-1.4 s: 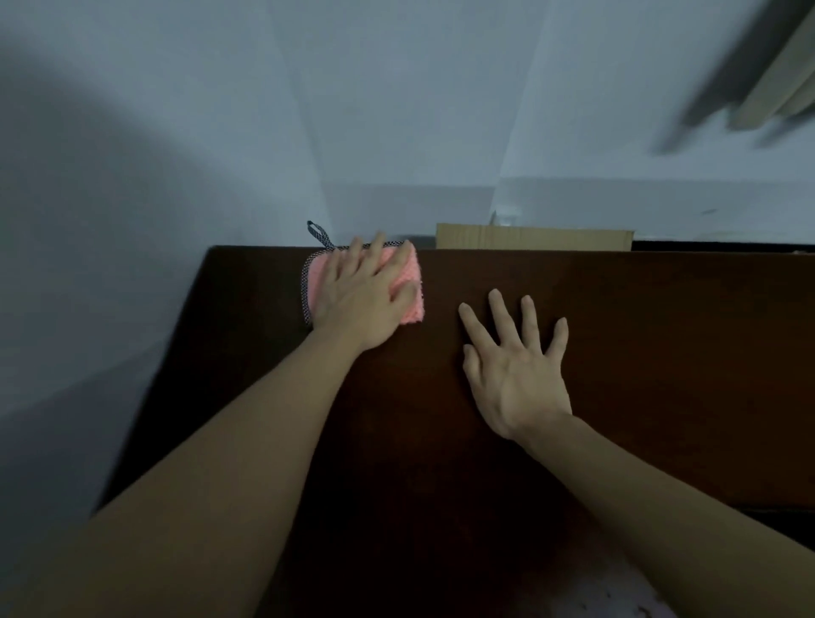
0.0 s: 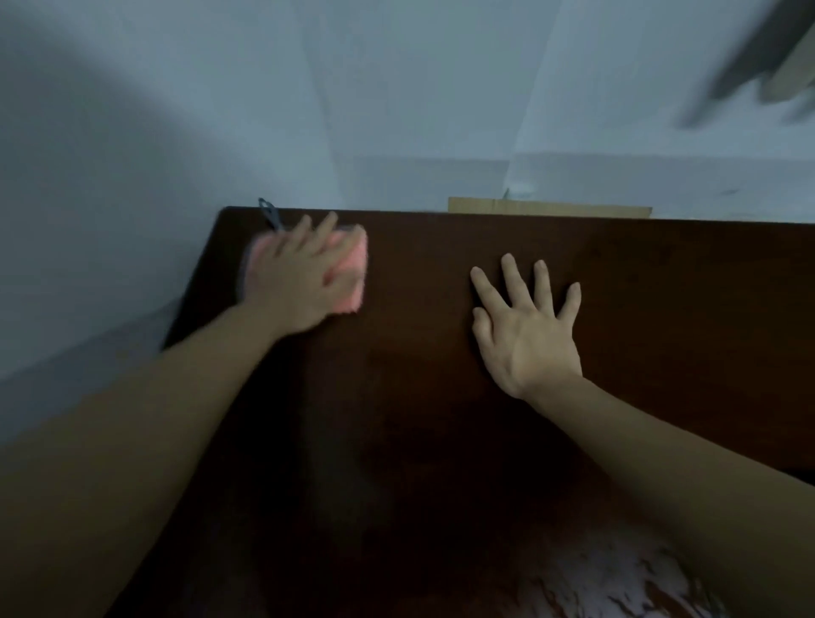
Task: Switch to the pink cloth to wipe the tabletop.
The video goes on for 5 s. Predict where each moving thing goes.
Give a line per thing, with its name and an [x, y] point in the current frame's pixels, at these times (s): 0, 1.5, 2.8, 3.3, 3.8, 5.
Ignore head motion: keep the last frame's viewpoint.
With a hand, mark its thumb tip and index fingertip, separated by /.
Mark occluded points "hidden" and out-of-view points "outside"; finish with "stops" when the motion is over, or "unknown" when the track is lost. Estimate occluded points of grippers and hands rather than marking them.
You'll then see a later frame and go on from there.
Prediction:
pink cloth with striped trim: [306, 271] [252, 362] [251, 420] [298, 324] [364, 429] [480, 405]
left hand: [354, 269]/[356, 227] [305, 366]/[321, 312] [310, 419]/[316, 359] [354, 314]/[346, 267] [426, 427]/[433, 361] [390, 335]/[379, 285]
right hand: [479, 307]/[480, 263] [479, 308]/[481, 266] [477, 309]/[479, 269] [476, 309]/[478, 269] [490, 302]/[482, 276] [421, 394]/[412, 336]

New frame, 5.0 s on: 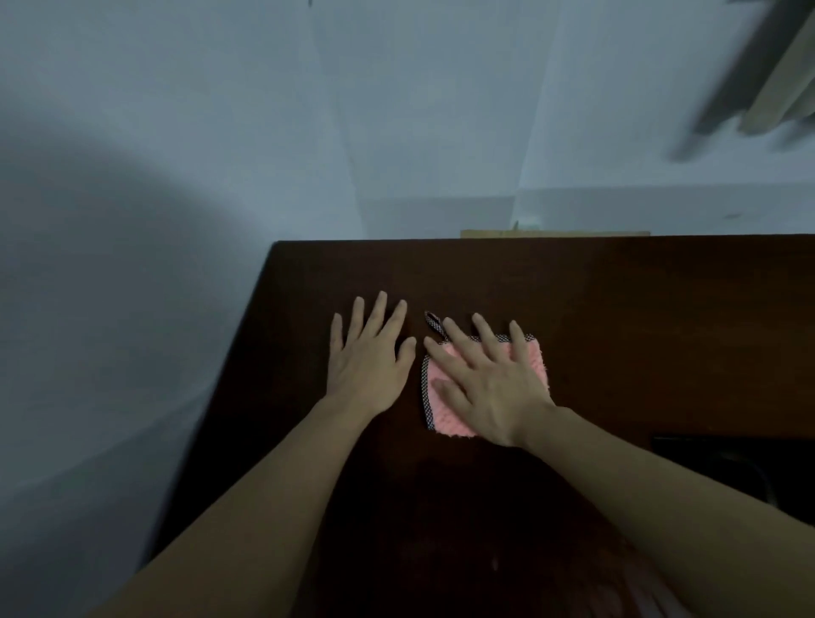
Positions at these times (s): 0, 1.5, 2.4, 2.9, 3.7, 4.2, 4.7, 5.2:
pink cloth with striped trim: [485, 386] [565, 410] [608, 368] [635, 428] [672, 419] [682, 371] [713, 363] [770, 431]
left hand: [410, 333]/[400, 295] [426, 335]/[417, 298] [493, 335]/[487, 302] [514, 346]/[511, 311] [513, 347]/[510, 313] [516, 346]/[511, 312] [559, 351]/[545, 310] [601, 358]/[582, 314]
right hand: [436, 378]/[428, 333] [513, 418]/[496, 359] [552, 362]/[544, 312] [577, 439]/[557, 375] [621, 438]/[588, 376] [629, 372]/[607, 320] [662, 351]/[640, 308] [707, 435]/[679, 369]

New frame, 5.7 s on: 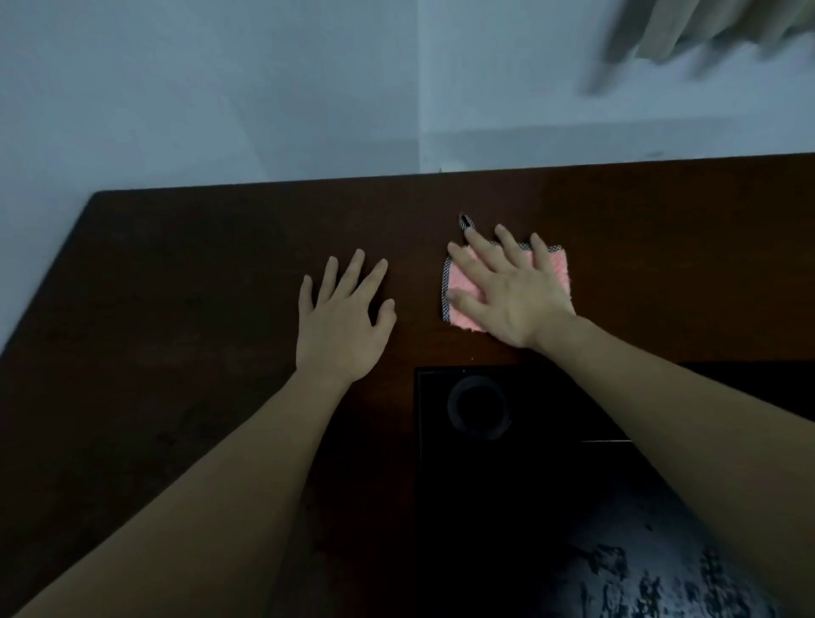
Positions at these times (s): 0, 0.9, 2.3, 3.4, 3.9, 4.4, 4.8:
pink cloth with striped trim: [507, 288] [548, 428] [516, 324] [626, 361] [590, 291] [614, 319] [605, 383]
left hand: [388, 297]/[379, 255] [363, 300]/[358, 260] [362, 297]/[363, 254] [494, 311]/[479, 267] stops
right hand: [450, 287]/[453, 240] [485, 413]/[488, 348] [464, 303]/[474, 259] [565, 357]/[548, 305] [540, 287]/[529, 243] [557, 311]/[548, 262] [543, 381]/[533, 321]

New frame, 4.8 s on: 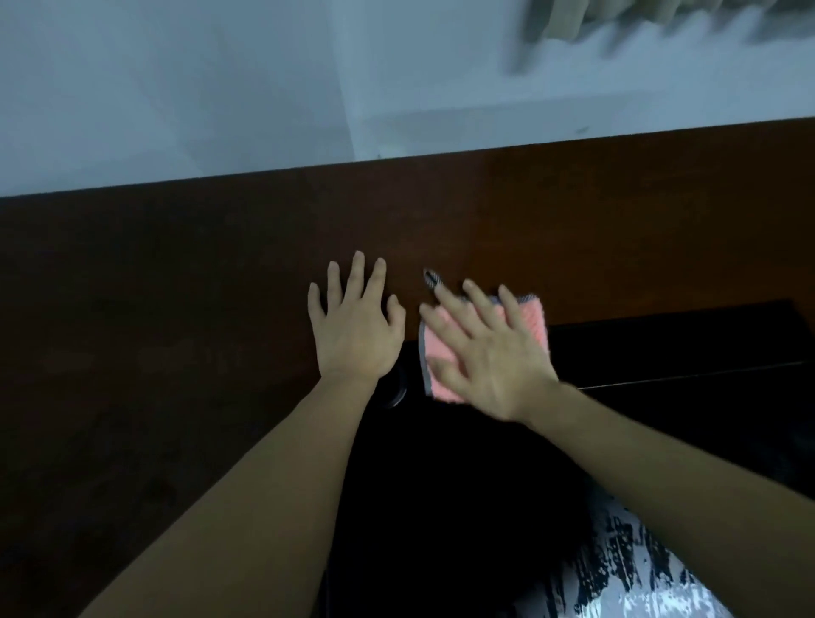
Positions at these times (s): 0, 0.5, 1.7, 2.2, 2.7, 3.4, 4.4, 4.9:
pink cloth with striped trim: [485, 349] [475, 314] [550, 343] [578, 286] [572, 246] [604, 292] [615, 245] [681, 320]
left hand: [391, 293]/[378, 256] [391, 293]/[377, 254] [441, 288]/[427, 244] [458, 283]/[440, 246] [456, 284]/[439, 247] [459, 282]/[441, 246] [460, 284]/[443, 246] [508, 271]/[493, 232]
right hand: [431, 352]/[425, 300] [413, 326]/[420, 267] [495, 376]/[477, 303] [528, 312]/[506, 252] [523, 264]/[507, 213] [552, 304]/[541, 247] [564, 250]/[556, 205] [633, 339]/[602, 281]

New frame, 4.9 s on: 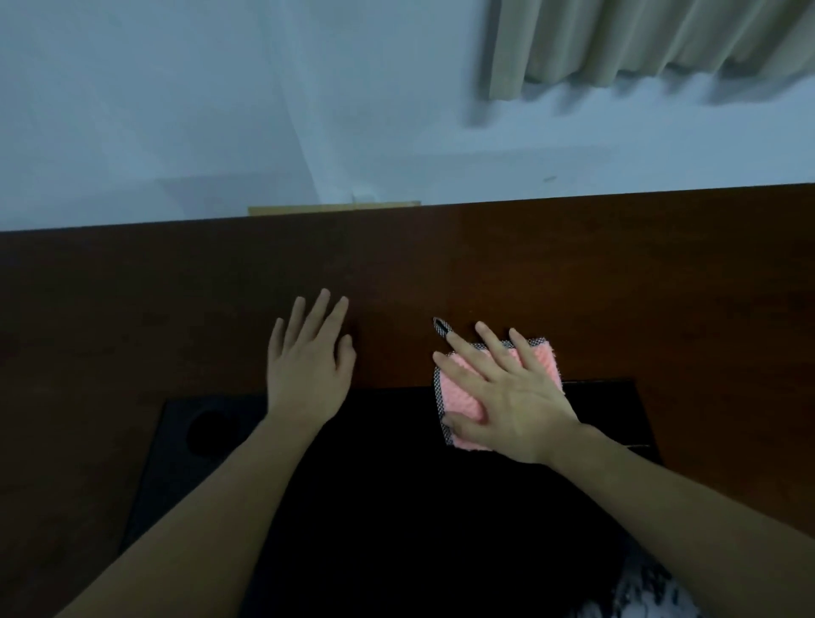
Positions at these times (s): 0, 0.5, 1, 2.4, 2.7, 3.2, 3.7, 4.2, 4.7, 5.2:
pink cloth with striped trim: [499, 394] [507, 314] [519, 306] [549, 401] [554, 326] [594, 411] [600, 292] [638, 379] [617, 339] [617, 297]
left hand: [346, 332]/[341, 293] [418, 331]/[412, 292] [418, 333]/[413, 294] [422, 331]/[414, 293] [419, 332]/[414, 294] [426, 331]/[420, 290] [508, 330]/[502, 293] stops
right hand: [445, 411]/[437, 347] [453, 323]/[454, 273] [470, 321]/[462, 271] [498, 413]/[490, 353] [504, 327]/[501, 280] [536, 423]/[525, 358] [551, 292]/[546, 250] [589, 403]/[562, 340] [567, 347]/[555, 295] [568, 297]/[564, 254]

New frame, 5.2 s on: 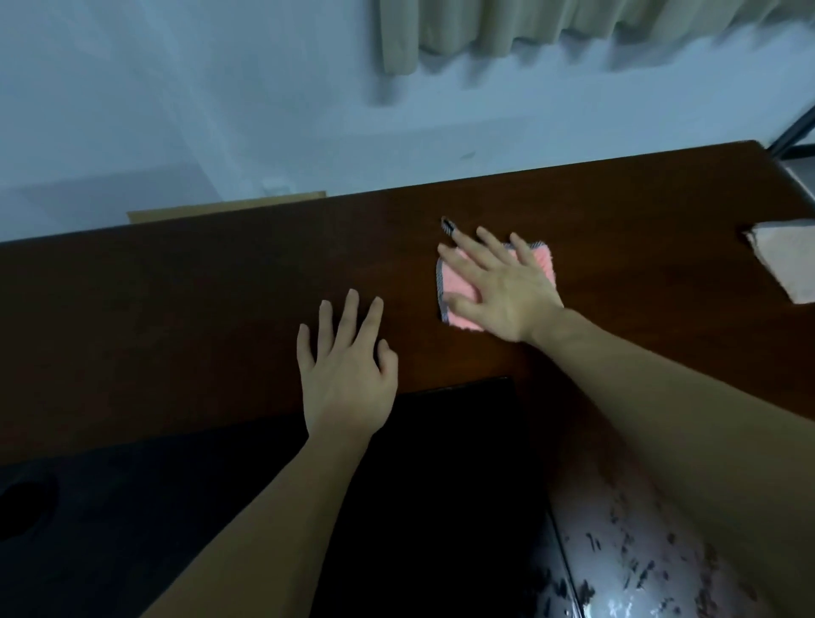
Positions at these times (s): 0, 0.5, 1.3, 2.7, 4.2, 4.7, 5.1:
pink cloth with striped trim: [497, 287] [514, 380] [568, 390] [574, 281] [630, 281] [695, 356] [644, 254]
left hand: [381, 337]/[373, 292] [383, 336]/[375, 291] [382, 338]/[374, 295] [471, 324]/[454, 282] [471, 326]/[454, 285] [532, 315]/[505, 276] [568, 316]/[548, 275]
right hand: [445, 292]/[443, 244] [467, 399]/[453, 338] [514, 419]/[491, 350] [524, 289]/[515, 242] [579, 277]/[570, 235] [649, 370]/[613, 314] [602, 251]/[591, 213]

